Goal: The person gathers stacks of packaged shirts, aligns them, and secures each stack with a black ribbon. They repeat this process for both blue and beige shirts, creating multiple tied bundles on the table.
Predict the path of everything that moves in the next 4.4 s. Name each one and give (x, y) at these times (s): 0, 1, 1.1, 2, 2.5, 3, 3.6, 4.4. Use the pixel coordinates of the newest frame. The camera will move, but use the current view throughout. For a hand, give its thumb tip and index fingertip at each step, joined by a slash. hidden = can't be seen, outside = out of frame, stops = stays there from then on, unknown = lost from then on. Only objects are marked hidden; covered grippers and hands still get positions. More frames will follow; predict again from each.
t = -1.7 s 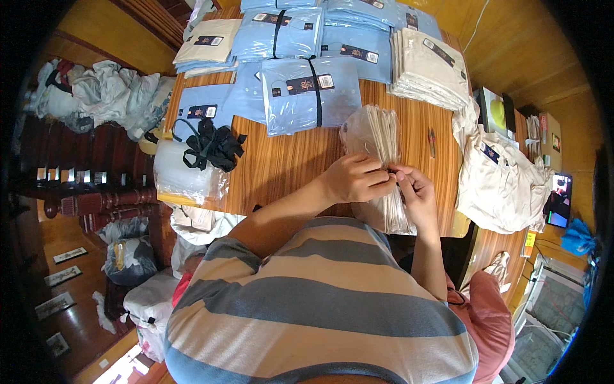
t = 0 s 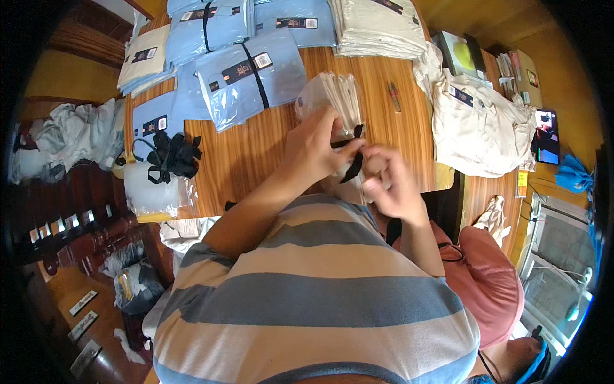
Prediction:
beige shirt bundle tied with black ribbon: (336, 139) (320, 138) (319, 138) (317, 137) (316, 136) (301, 143) (297, 140) (306, 149)
small thread snips: (394, 96) (394, 91) (395, 90) (329, 161) (324, 161) (342, 135) (358, 130) (372, 126)
left hand: (360, 143)/(340, 136) (312, 157)/(309, 148) (309, 157)/(307, 151) (320, 170)/(325, 179) (315, 171)/(318, 181) (267, 173)/(262, 155) (274, 157)/(269, 146) (309, 173)/(292, 139)
right hand: (367, 171)/(369, 151) (389, 89)/(402, 89) (389, 89)/(401, 89) (330, 155)/(340, 171) (329, 151)/(331, 170) (353, 120)/(336, 138) (314, 103)/(328, 96) (308, 151)/(317, 119)

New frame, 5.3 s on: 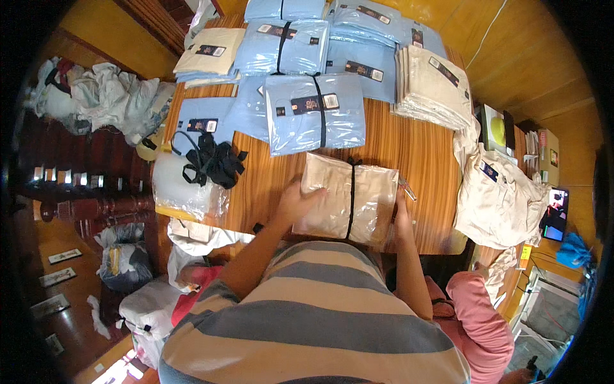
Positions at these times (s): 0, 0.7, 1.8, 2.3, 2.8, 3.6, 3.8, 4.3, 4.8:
beige shirt bundle tied with black ribbon: (347, 200) (361, 206) (359, 199) stops
blue shirt bundle tied with black ribbon: (282, 46) (282, 46) (283, 23) outside outside stops
blue shirt bundle tied with black ribbon: (316, 111) (316, 111) (316, 111) (316, 111) (316, 111) (308, 101) (291, 81) outside outside
left hand: (322, 195)/(310, 177) (322, 221)/(318, 197) (257, 44)/(249, 33) (277, 16)/outside (286, 23)/outside (269, 120)/(263, 107) (240, 90)/(242, 84) outside outside
right hand: (399, 193)/(389, 192) (384, 236)/(392, 220) (321, 48)/(332, 40) outside (352, 78)/(367, 82) (346, 111)/(359, 104) (335, 78)/(349, 69) outside outside

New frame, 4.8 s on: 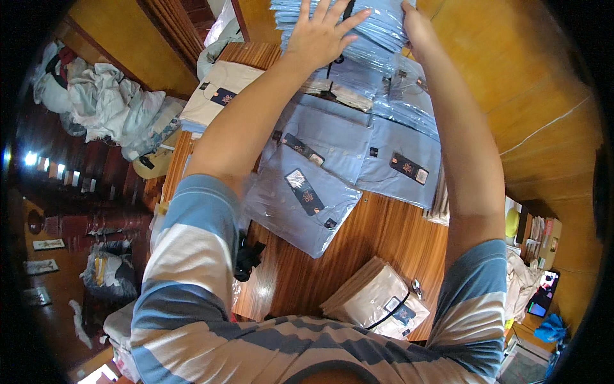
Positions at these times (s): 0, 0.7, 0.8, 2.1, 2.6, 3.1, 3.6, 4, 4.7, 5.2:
beige shirt bundle tied with black ribbon: (377, 300) (377, 300) (375, 301) (403, 268) outside outside outside outside outside outside
blue shirt bundle tied with black ribbon: (345, 19) (353, 10) (362, 7) (362, 25) (339, 16) stops
left hand: (355, 38)/(366, 10) (360, 76)/(374, 40) (377, 96)/(395, 58) (371, 63)/(391, 41) (371, 50)/(378, 30) (344, 20)/outside (339, 20)/outside (343, 4)/outside (341, 7)/outside (288, 207)/(260, 177)
right hand: (408, 7)/(413, 11) (409, 324)/(417, 322) (404, 323)/(408, 322) (432, 299)/(425, 282) outside outside (336, 86)/(333, 87) (337, 84)/(337, 88) (351, 110)/(350, 109) (349, 238)/(350, 233)

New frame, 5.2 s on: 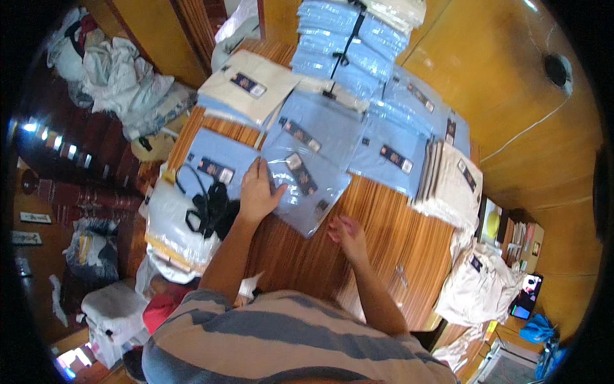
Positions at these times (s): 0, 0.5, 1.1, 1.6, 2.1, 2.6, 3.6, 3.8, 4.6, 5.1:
packaged blue shirt: (303, 184) (301, 190) (300, 188) (314, 134) (317, 129) stops
packaged blue shirts with dark tag: (414, 98) (414, 98) (414, 98) (414, 98) (414, 98) (414, 98) (403, 94) stops
left hand: (286, 183)/(265, 154) (288, 251)/(275, 235) (291, 215)/(296, 216) (303, 151)/(307, 145) (317, 169)/(318, 164) (328, 234)/(326, 210) (323, 234)/(323, 216) stops
right hand: (339, 219)/(340, 216) (333, 223)/(337, 218) (351, 241)/(354, 236) (349, 243)/(354, 237) (349, 243)/(353, 239) (348, 244)/(353, 239) (425, 91)/(419, 91) (426, 94)/(418, 99) (415, 100)/(405, 100) (420, 92)/(406, 88)

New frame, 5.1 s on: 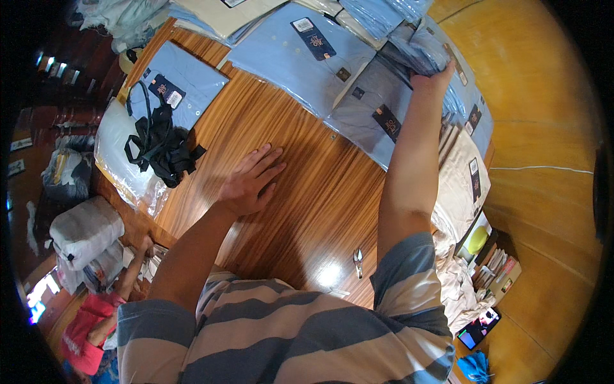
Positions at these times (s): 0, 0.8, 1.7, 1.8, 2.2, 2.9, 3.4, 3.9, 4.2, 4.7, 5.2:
small thread snips: (359, 262) (359, 262) (359, 262) (359, 262) (371, 256) (376, 279) stops
packaged blue shirts with dark tag: (427, 50) (485, 80) (275, 223) (267, 215) (265, 193) (280, 219) (277, 289) (289, 269) (270, 241) (246, 227) (249, 226)
packaged blue shirts with dark tag: hidden (445, 41) (268, 220) (259, 216) (260, 190) (282, 211) (288, 256) (295, 251) (271, 233) (245, 229) (249, 224)
left hand: (272, 184)/(282, 164) (273, 187)/(280, 167) (232, 199)/(230, 177) (226, 182)/(226, 162) (263, 132)/(273, 125) (249, 177)/(252, 170) (246, 295)/(253, 231) (271, 256)/(272, 224) (255, 218)/(252, 198) (228, 212)/(211, 168) (230, 208)/(223, 175)
right hand: (452, 58)/(435, 48) (489, 97)/(481, 84) (272, 266)/(285, 250) (278, 280)/(286, 266) (357, 260)/(380, 259) (320, 222)/(318, 218) (308, 296)/(326, 263) (316, 273)/(334, 250) (294, 245)/(304, 234) (344, 255)/(371, 251) (313, 239)/(318, 231)

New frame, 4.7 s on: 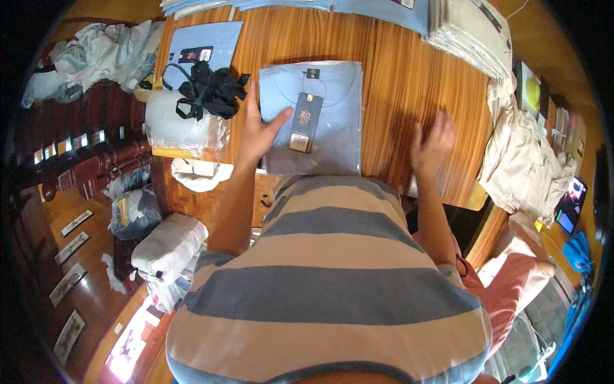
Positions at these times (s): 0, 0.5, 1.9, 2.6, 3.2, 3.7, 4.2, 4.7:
packaged blue shirts with dark tag: (311, 117) (314, 116) (310, 118) (391, 130) (390, 131) (391, 131) (394, 140) (394, 139)
packaged blue shirt with dark tag: hidden hidden hidden (311, 115) (298, 114) (324, 119) (394, 136) (394, 134)
left hand: (288, 107)/(259, 83) (290, 106)/(273, 87) (278, 110)/(258, 96) (280, 116)/(261, 103) (257, 127)/(249, 127) (295, 117)/(282, 115) (361, 139)/(358, 131) (281, 127)/(265, 121)
right hand: (416, 123)/(439, 110) (378, 105)/(380, 103) (351, 109)/(364, 102) (421, 124)/(431, 125) (422, 123)/(427, 120) (426, 125)/(431, 122) (446, 128)/(431, 123) (426, 129)/(429, 124)

